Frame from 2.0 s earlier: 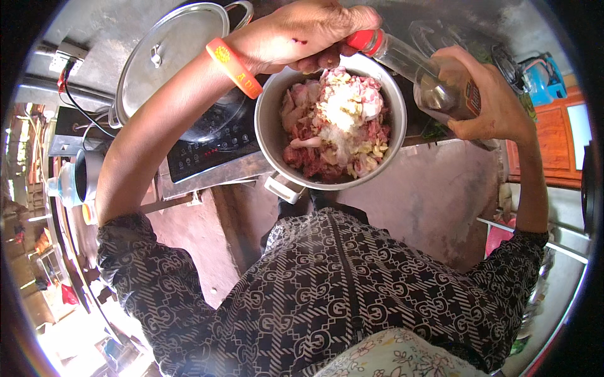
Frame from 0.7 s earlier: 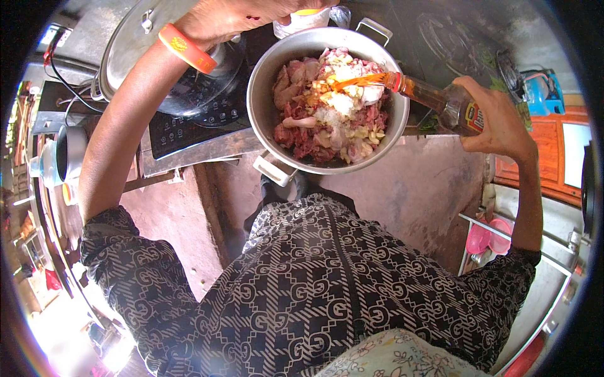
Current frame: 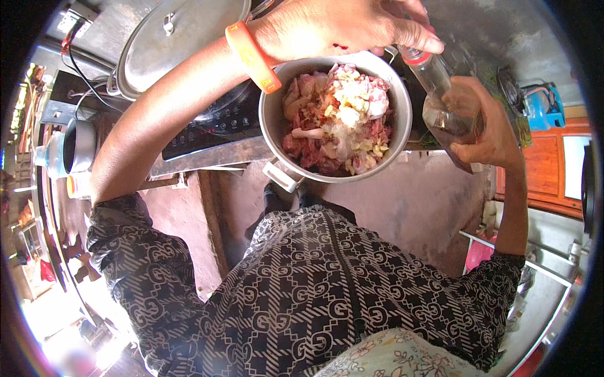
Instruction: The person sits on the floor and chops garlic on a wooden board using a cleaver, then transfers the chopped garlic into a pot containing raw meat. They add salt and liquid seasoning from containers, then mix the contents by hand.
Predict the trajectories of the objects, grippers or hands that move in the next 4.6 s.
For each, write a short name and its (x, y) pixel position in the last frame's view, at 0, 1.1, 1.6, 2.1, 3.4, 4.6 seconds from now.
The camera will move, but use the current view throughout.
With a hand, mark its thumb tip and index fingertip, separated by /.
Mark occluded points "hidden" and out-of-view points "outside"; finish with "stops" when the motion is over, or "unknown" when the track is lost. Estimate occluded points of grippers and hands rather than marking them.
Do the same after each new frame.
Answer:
sauce bottle with red cap: (445, 108) (417, 26) outside outside outside (351, 13)
right hand: (458, 142)/(453, 83) (427, 53)/outside (399, 26)/outside (376, 13)/outside outside (301, 27)/outside

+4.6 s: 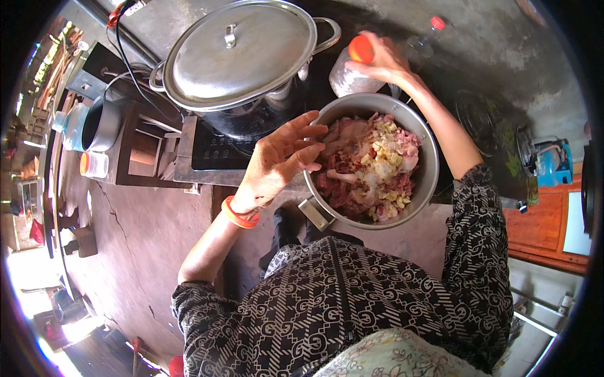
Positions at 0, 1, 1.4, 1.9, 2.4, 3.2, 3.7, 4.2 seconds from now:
ribbed clear plastic salt jar: (353, 74) (400, 135) (370, 152) (355, 204) (369, 152) (361, 147) (338, 146) (272, 142)
large orange jar lid: (361, 50) (474, 129) (456, 173) (388, 112) (290, 123) stops
left hand: (317, 151)/(314, 114) (318, 113)/(369, 103) (290, 101)/(352, 116) (242, 126)/(317, 121) (282, 124)/(329, 118) (278, 122)/(322, 117) (254, 133)/(292, 125) (185, 153)/(225, 132)
right hand: (350, 67)/(363, 32) (464, 161)/(467, 69) (443, 225)/(435, 132) (414, 124)/(368, 114) (449, 168)/(410, 174) (367, 185)/(351, 150) (378, 161)/(361, 143) (399, 132)/(388, 125)

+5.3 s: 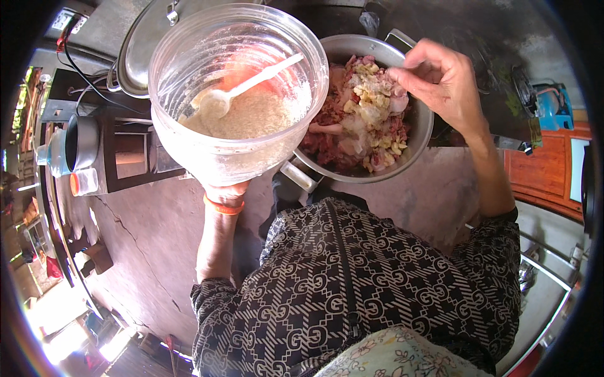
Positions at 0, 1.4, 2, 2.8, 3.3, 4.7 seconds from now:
ribbed clear plastic salt jar: (236, 104) (326, 104) (340, 55) (339, 56) (336, 53) (328, 21)
large orange jar lid: (253, 75) (405, 86) (423, 38) (410, 28) (405, 22) hidden
raw meat pieces with chopped garlic: (361, 115) (361, 115) (361, 115) (361, 115) (361, 115) (339, 118)
left hand: (179, 141)/(229, 110) (247, 82)/(301, 87) (280, 58)/(268, 24) (245, 52)/(296, 38) (296, 81)/(266, 39) (306, 158)/(315, 147)
right hand: (396, 72)/(398, 72) (391, 143)/(352, 55) (448, 13)/outside (404, 19)/outside (404, 11)/outside (332, 119)/(323, 90)

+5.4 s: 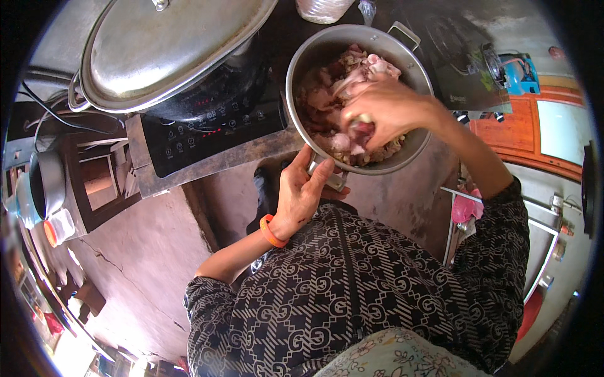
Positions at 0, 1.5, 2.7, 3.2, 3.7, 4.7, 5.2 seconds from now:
raw meat pieces with chopped garlic: (349, 104) (354, 102) (353, 96) (359, 115) (371, 117) (361, 118) (358, 108)
left hand: (331, 158)/(332, 146) (333, 163)/(331, 147) (333, 163)/(329, 148) (334, 163)/(332, 147) (336, 166)/(331, 148) stops
right hand: (375, 144)/(356, 125) (383, 90)/(386, 51) (346, 147)/(333, 132) (337, 94)/(349, 77) (376, 147)/(361, 127) (380, 106)/(378, 90) (368, 63)/(353, 72)

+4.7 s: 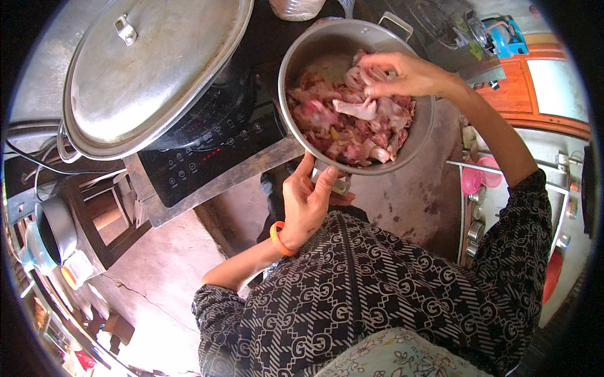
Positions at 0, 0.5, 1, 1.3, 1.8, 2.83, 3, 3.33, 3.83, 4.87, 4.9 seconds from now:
raw meat pieces with chopped garlic: (351, 113) (345, 105) (342, 89) (344, 99) (348, 98) (342, 98) (341, 99) (342, 103) (351, 104) (353, 110) (352, 109)
right hand: (369, 96)/(365, 79) (349, 55)/(336, 66) (326, 152)/(312, 136) (369, 100)/(360, 100) (367, 155)/(377, 127) (358, 72)/(358, 50) (366, 90)/(365, 66) (378, 131)/(368, 109) (364, 139)/(357, 122) (388, 117)/(375, 86) (382, 103)/(369, 70)

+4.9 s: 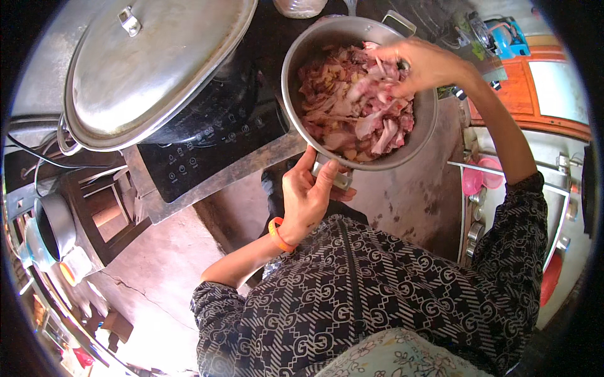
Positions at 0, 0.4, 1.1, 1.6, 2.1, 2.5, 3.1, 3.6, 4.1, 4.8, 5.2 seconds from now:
raw meat pieces with chopped garlic: (356, 102) (358, 104) (352, 99) (348, 99) (340, 94) (340, 78) (347, 90) (353, 88) (352, 91) (352, 94) (346, 97)
right hand: (385, 96)/(373, 63) (320, 122)/(322, 106) (345, 74)/(343, 76) (359, 89)/(356, 100) (363, 54)/(360, 48) (326, 137)/(322, 128) (376, 84)/(371, 73) (368, 136)/(365, 96) (345, 117)/(336, 126) (367, 72)/(374, 75) (353, 115)/(334, 81)

